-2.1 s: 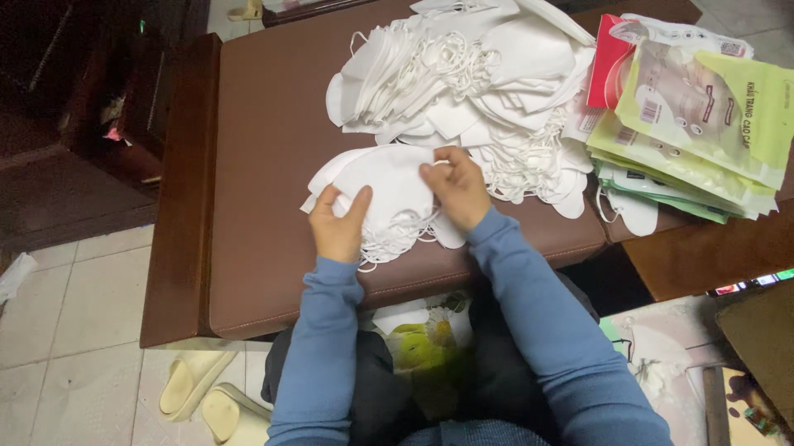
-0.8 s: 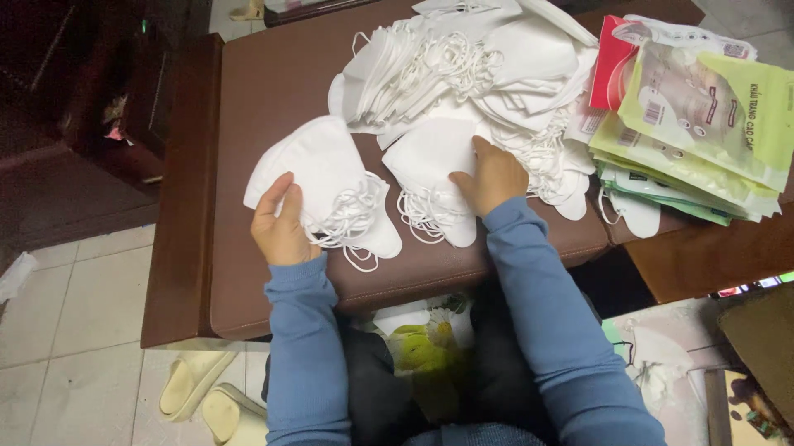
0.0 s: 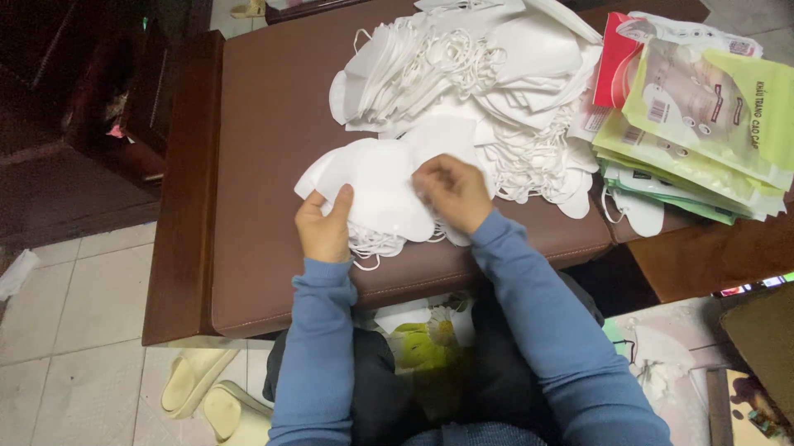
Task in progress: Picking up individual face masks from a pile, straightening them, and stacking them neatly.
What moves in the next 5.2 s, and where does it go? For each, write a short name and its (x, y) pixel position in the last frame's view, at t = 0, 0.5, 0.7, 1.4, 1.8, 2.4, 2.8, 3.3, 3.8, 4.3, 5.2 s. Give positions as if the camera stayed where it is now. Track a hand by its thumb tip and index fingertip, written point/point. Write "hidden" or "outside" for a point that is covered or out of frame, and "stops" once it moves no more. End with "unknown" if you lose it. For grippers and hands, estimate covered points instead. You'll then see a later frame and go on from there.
white face mask: hidden (436, 155) (437, 146) (367, 183) (359, 186) hidden hidden hidden hidden hidden hidden
white face mask: hidden hidden hidden (432, 168) (432, 168) (413, 166) (389, 194) (383, 196) (381, 205) hidden hidden
white face mask: hidden hidden hidden hidden hidden hidden hidden hidden hidden (457, 133) (359, 188)
left hand: (349, 182)/(339, 178) (346, 192)/(340, 176) (341, 192)/(338, 178) (339, 178)/(332, 174) (336, 189)/(330, 172) (339, 177)/(339, 175) (336, 181)/(347, 185) (328, 170)/(347, 177) (330, 171)/(350, 180) (326, 182)/(312, 166) (318, 177)/(316, 175)
right hand: (420, 181)/(419, 175) (459, 164)/(482, 121) (462, 142)/(472, 134) (444, 146)/(455, 128) (452, 155)/(459, 145) (443, 142)/(452, 132) (413, 169)/(411, 156) (415, 179)/(408, 152) (407, 199)/(403, 164) (493, 126)/(497, 119) (449, 161)/(463, 126)

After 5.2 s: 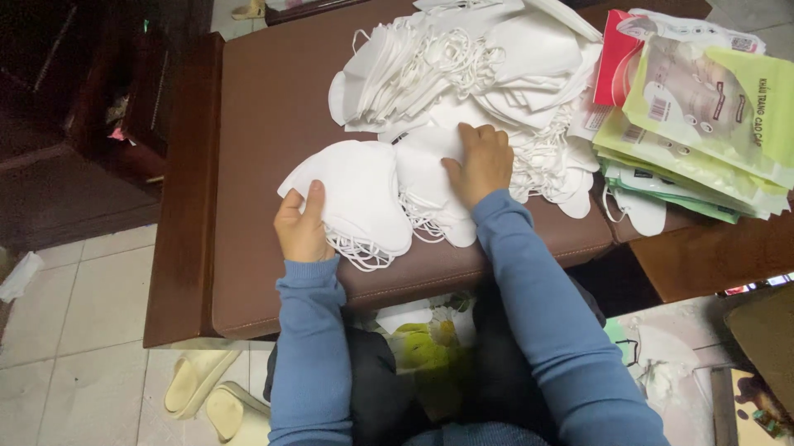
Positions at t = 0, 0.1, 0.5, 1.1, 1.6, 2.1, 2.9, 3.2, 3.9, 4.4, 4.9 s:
stack of white face masks: (350, 198) (350, 199) (347, 199) (358, 203) (351, 200) (359, 205) (352, 202) (352, 201) (362, 205) (365, 207) (371, 208)
white face mask: (431, 171) (429, 169) (429, 151) (368, 198) (361, 193) hidden hidden hidden hidden hidden hidden
white face mask: hidden hidden hidden (432, 170) (438, 147) (371, 202) (362, 198) (362, 197) hidden hidden hidden
white face mask: hidden hidden hidden hidden hidden hidden (439, 158) (447, 137) (372, 202) (370, 201) hidden
white face mask: hidden hidden hidden hidden hidden hidden hidden hidden (441, 167) (444, 147) (381, 202)
left hand: (316, 181)/(314, 179) (318, 180)/(316, 177) (317, 181)/(314, 180) (335, 178)/(329, 177) (323, 176)/(317, 176) (334, 181)/(327, 182) (325, 178)/(319, 179) (324, 177)/(319, 179) (340, 179)/(332, 180) (342, 189)/(328, 185) (347, 180)/(343, 174)
right hand: (448, 163)/(462, 128) (453, 153)/(458, 141) (476, 127)/(473, 120) (447, 153)/(462, 121) (481, 122)/(491, 115) (431, 150)/(439, 134) (476, 134)/(475, 130) (501, 116)/(503, 116) (459, 142)/(474, 130) (492, 121)/(498, 119) (408, 166)/(414, 161)

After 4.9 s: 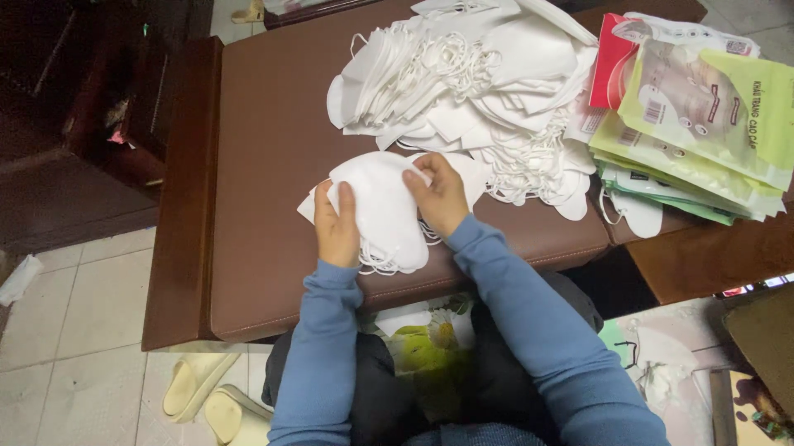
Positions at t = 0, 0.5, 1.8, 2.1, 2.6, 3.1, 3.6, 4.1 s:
white face mask: hidden (439, 190) (385, 213) (375, 206) (372, 208) (373, 211) hidden hidden
white face mask: hidden hidden hidden (435, 180) (437, 181) (441, 170) (383, 202) (375, 197)
left hand: (348, 184)/(345, 178) (350, 198)/(352, 183) (366, 196)/(338, 169) (341, 193)/(331, 176) (340, 194)/(336, 183) (340, 194)/(337, 183) (363, 189)/(354, 186) (348, 195)/(334, 175)
right hand: (410, 169)/(416, 164) (455, 182)/(469, 153) (409, 182)/(414, 164) (453, 184)/(470, 155) (466, 157)/(473, 152) (464, 157)/(475, 144) (402, 194)/(408, 179) (454, 184)/(464, 164)

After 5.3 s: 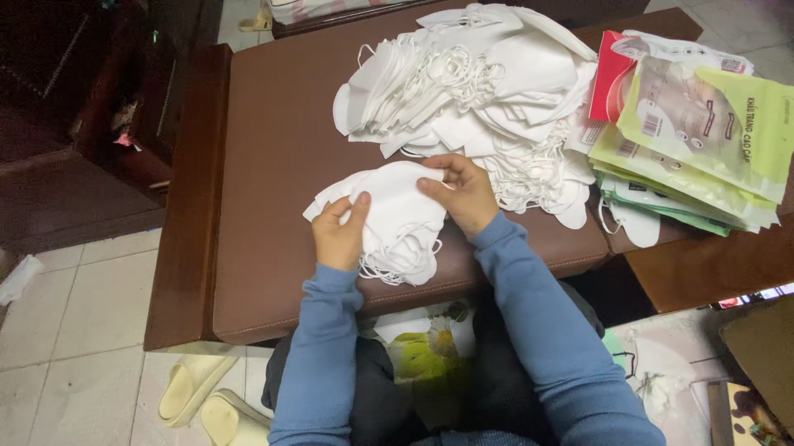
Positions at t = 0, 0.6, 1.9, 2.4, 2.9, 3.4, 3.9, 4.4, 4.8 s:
stack of white face masks: (380, 223) (380, 216) (300, 193) (363, 224) (369, 227) (368, 226) (371, 230) (373, 223) (373, 219)
white face mask: hidden hidden (390, 193) (446, 195) (447, 197) (448, 152) (379, 223) (378, 212) (378, 208)
left hand: (366, 195)/(365, 196) (349, 199)/(336, 177) (267, 194)/(255, 184) (335, 207)/(330, 193) (346, 209)/(345, 195) (344, 207)/(345, 194) (357, 197)/(352, 197) (343, 195)/(336, 200) (343, 191)/(339, 196)
right hand: (416, 182)/(426, 161) (499, 137)/(501, 125) (382, 208)/(411, 147) (473, 181)/(477, 158) (472, 182)/(476, 162) (501, 142)/(506, 136) (406, 193)/(409, 185) (470, 182)/(482, 161) (470, 180)/(481, 156)

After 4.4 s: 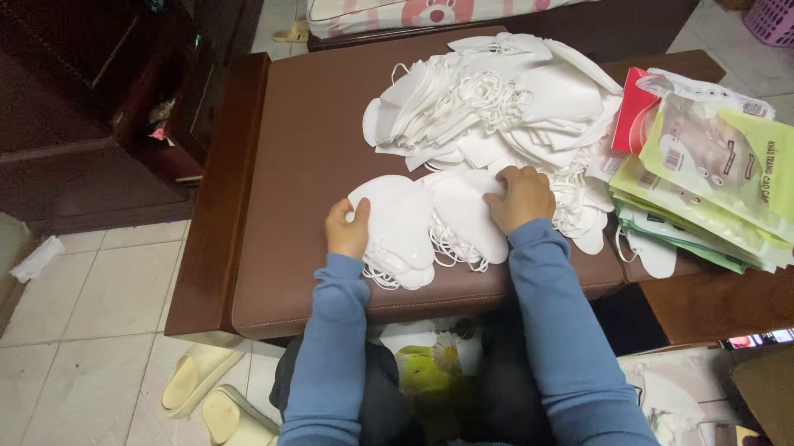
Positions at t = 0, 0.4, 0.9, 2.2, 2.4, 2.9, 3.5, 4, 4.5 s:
white face mask: (466, 211) (466, 211) (482, 177) hidden hidden hidden hidden hidden hidden
white face mask: hidden hidden hidden (410, 214) (407, 221) (390, 213) hidden hidden hidden
white face mask: hidden hidden hidden hidden hidden (463, 200) (419, 206) (392, 205) (389, 205)
left hand: (367, 201)/(358, 205) (369, 196)/(364, 200) (345, 199)/(309, 167) (382, 198)/(364, 174) (379, 207)/(366, 177) (361, 203)/(358, 189) (372, 195)/(378, 190) (365, 203)/(337, 174) (366, 202)/(361, 189)
right hand: (490, 197)/(502, 178) (490, 195)/(502, 173) (508, 166)/(517, 157) (443, 190)/(447, 184) (463, 178)/(464, 171) (499, 189)/(503, 178) (463, 185)/(467, 177) (487, 201)/(496, 178) (497, 189)/(504, 181)

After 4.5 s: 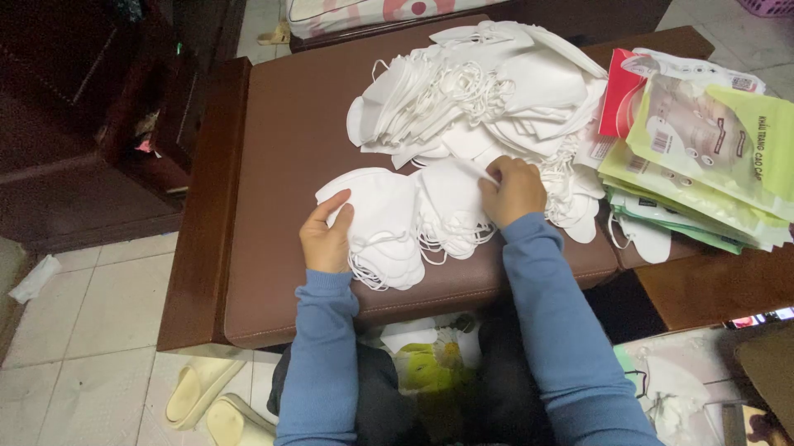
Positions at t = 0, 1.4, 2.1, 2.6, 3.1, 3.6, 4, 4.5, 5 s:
stack of white face masks: (375, 225) (386, 234) (375, 229) (387, 237) (380, 230) (376, 232) (380, 226) (375, 226) (385, 233)
white face mask: (449, 192) (390, 222) (378, 214) hidden hidden hidden hidden hidden hidden
white face mask: hidden hidden (444, 173) (394, 221) (383, 213) hidden hidden hidden hidden
white face mask: hidden hidden hidden hidden (445, 194) (425, 183) (386, 206) (379, 205) hidden
white face mask: hidden hidden hidden hidden hidden hidden hidden (444, 193) (393, 212)
left hand: (352, 206)/(346, 193) (373, 208)/(360, 192) (351, 208)/(349, 196) (371, 207)/(365, 201) (357, 209)/(354, 195) (350, 197)/(353, 195) (355, 208)/(347, 199) (348, 209)/(347, 196) (361, 201)/(359, 201)
right hand: (485, 184)/(492, 175) (425, 201)/(428, 184) (480, 158)/(480, 151) (426, 192)/(427, 186) (472, 192)/(478, 176) (446, 175)/(460, 154) (449, 179)/(459, 155) (471, 180)/(478, 171) (422, 194)/(424, 186)

